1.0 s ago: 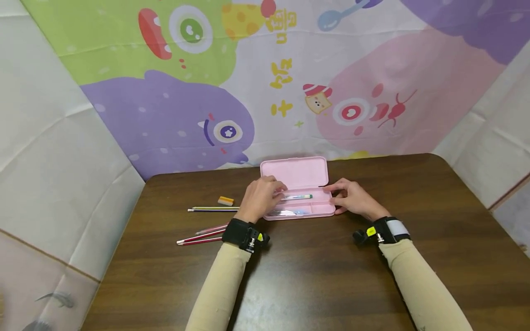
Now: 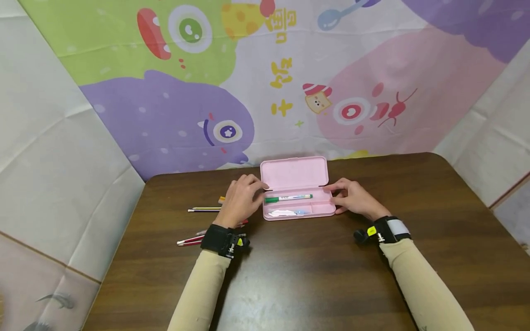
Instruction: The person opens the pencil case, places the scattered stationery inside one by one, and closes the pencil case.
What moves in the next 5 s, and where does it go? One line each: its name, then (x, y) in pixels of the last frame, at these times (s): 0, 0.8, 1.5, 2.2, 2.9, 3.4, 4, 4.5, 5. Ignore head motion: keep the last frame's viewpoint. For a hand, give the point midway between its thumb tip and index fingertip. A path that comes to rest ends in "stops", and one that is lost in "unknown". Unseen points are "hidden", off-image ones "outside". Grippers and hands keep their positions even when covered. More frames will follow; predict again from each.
yellow pencil: (213, 208) (213, 208) (213, 208) (221, 209) (221, 208) (221, 208) (221, 207) (221, 206) (225, 195)
left hand: (264, 190) (231, 186) (208, 198) (209, 202) (210, 206) (209, 206) (208, 205) (207, 205) (210, 196)

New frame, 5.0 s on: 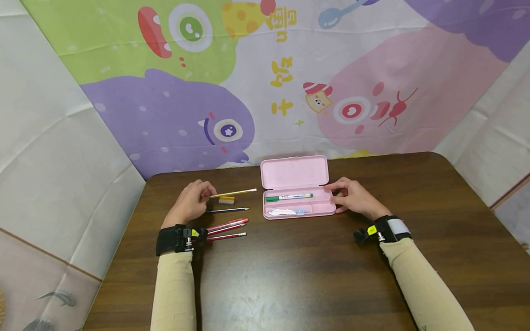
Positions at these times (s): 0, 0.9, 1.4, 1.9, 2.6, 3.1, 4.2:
yellow pencil: (225, 194) (230, 180) (237, 176) (250, 179) (277, 182) (297, 187) (296, 200)
left hand: (211, 195) (217, 183) (223, 179) (235, 182) (260, 184) (275, 189) (280, 197)

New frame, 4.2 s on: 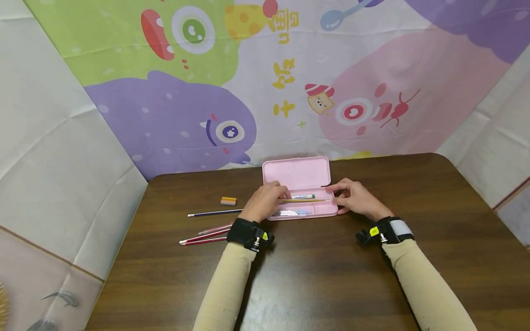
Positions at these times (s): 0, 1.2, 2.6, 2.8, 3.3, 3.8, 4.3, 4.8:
left hand: (282, 198) (283, 199) (277, 188) (272, 188) (250, 190) (236, 195) (214, 207) (209, 209)

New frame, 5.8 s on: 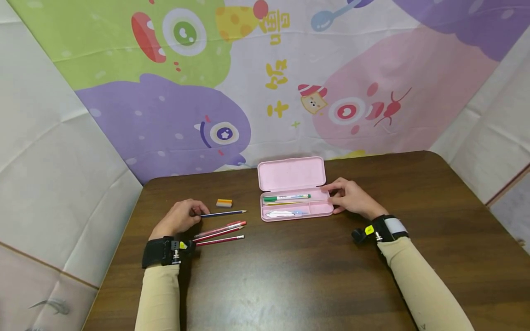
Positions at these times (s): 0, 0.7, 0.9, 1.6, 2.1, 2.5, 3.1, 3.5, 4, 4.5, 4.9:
dark blue pencil: (215, 214) (215, 214) (214, 212) (214, 190) (216, 186) (222, 186) (234, 184) (247, 187) (267, 187) (283, 186) (291, 190)
left hand: (205, 214) (204, 214) (203, 211) (203, 192) (205, 188) (210, 186) (223, 185) (236, 187) (253, 187) (270, 186) (276, 190)

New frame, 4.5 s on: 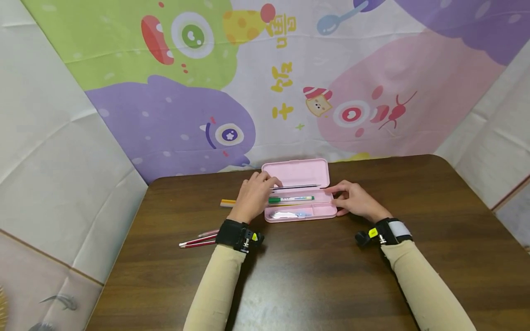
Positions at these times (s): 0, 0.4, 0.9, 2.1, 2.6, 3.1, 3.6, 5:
dark blue pencil: (287, 188) (295, 191) (297, 197) (299, 203) stops
left hand: (273, 188) (280, 191) (281, 196) (283, 199) (283, 194) (280, 192) (267, 196) (226, 203)

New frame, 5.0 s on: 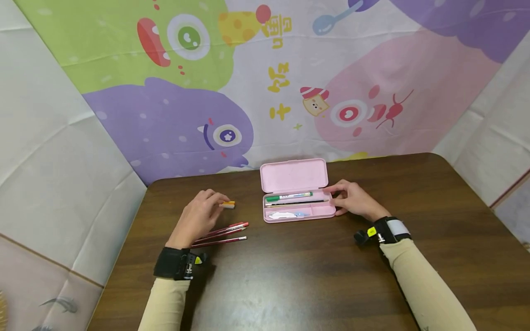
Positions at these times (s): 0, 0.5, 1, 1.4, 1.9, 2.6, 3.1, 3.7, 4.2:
red pen with clear barrel: (223, 230) (223, 230) (223, 230) (222, 228) (221, 228) (222, 222) (220, 207) (220, 203) (226, 196)
left hand: (225, 204) (213, 215) (220, 223) (219, 226) (220, 225) (218, 219) (216, 205) (217, 202) (221, 195)

